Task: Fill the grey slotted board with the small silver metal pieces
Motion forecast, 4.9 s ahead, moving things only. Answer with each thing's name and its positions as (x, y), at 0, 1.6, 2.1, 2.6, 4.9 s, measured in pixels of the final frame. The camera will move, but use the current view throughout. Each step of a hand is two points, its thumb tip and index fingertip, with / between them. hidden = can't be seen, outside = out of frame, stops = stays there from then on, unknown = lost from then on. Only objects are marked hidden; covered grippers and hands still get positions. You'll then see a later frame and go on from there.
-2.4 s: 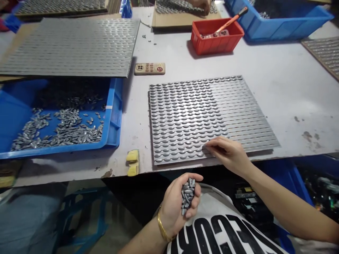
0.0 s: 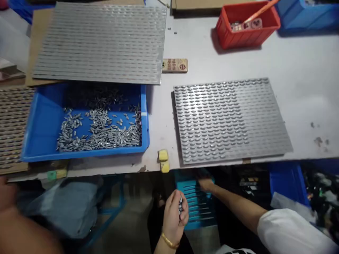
handful of small silver metal pieces: (181, 206) hidden hidden (160, 209) (218, 156)
blue plastic stool: (197, 201) (181, 185) (181, 185) (181, 185) hidden

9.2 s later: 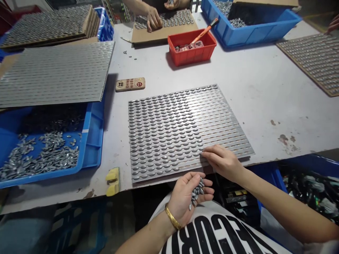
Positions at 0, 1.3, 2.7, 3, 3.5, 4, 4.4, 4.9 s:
handful of small silver metal pieces: (197, 191) (183, 197) (174, 195) (174, 196) (172, 195) (171, 193) (180, 193) (182, 193)
left hand: (199, 174)/(203, 176) (184, 178)/(189, 178) (181, 186)/(183, 183) (182, 187)/(183, 184) (179, 187)/(181, 184) (179, 183)/(179, 184) (179, 177)/(185, 178) (189, 182)/(189, 183)
right hand: (210, 157)/(202, 156) (191, 183)/(187, 179) (186, 167)/(182, 167) (186, 167)/(182, 169) (189, 168)/(180, 166) (185, 187)/(183, 189) (197, 173)/(191, 172) (197, 165)/(189, 165)

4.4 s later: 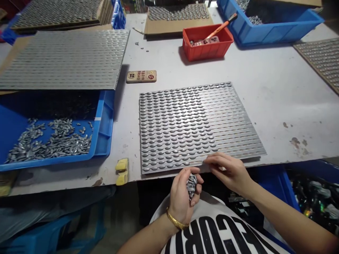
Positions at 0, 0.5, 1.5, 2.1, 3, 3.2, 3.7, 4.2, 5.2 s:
handful of small silver metal pieces: (192, 186) (194, 186) (199, 180) (203, 190) (203, 189) (204, 189) (209, 188) (208, 190) (190, 197)
left hand: (191, 170)/(197, 172) (201, 175)/(200, 177) (210, 173)/(206, 174) (206, 173)/(206, 175) (205, 174)/(209, 171) (207, 176)/(211, 169) (210, 171)/(210, 174) (208, 173)/(212, 172) (191, 180)/(197, 183)
right hand: (210, 167)/(203, 166) (209, 161)/(200, 160) (217, 176)/(210, 175) (215, 161)/(204, 157) (222, 169)/(213, 163) (219, 179)/(210, 173) (226, 169)/(219, 168) (224, 159)/(216, 157) (204, 168)/(195, 166)

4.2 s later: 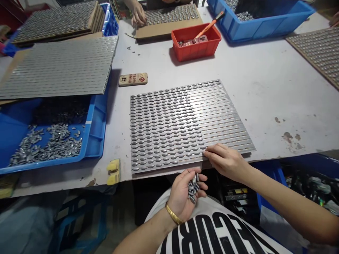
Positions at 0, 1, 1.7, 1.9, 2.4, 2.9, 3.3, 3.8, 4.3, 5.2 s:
handful of small silver metal pieces: (193, 188) (177, 195) (177, 194) (181, 195) (182, 192) (183, 192) (184, 193) (183, 192) (186, 195) (185, 194)
left hand: (194, 171)/(199, 170) (179, 179)/(185, 182) (179, 176)/(184, 171) (183, 178)/(189, 171) (184, 176)/(189, 173) (184, 174)/(190, 175) (187, 177)/(189, 176) (187, 176)/(190, 169) (187, 178)/(193, 180) (190, 178)/(191, 175)
right hand: (211, 157)/(203, 155) (191, 167)/(182, 165) (187, 181)/(177, 175) (187, 180)/(181, 178) (201, 169)/(196, 170) (197, 164)/(189, 163) (197, 163)/(188, 162) (193, 182)/(187, 180) (207, 165)/(202, 165) (203, 161)/(196, 158)

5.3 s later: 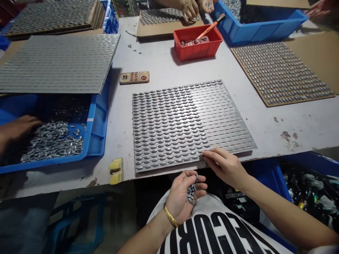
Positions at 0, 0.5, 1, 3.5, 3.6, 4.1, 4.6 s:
grey slotted board: (188, 124) (188, 124) (188, 124) (177, 124) (177, 124) (176, 119) (176, 119)
handful of small silver metal pieces: (191, 192) (197, 188) (199, 188) (130, 165) (140, 159) (185, 131) (176, 99)
left hand: (196, 175)/(195, 174) (200, 172)/(201, 172) (200, 173)/(205, 172) (133, 151)/(139, 146) (141, 145)/(148, 142) (186, 119)/(193, 116) (182, 85)/(184, 82)
right hand: (209, 160)/(201, 156) (207, 177)/(201, 173) (217, 158)/(211, 157) (223, 135)/(226, 129) (223, 135)/(225, 128) (202, 124)/(191, 113) (187, 94)/(180, 95)

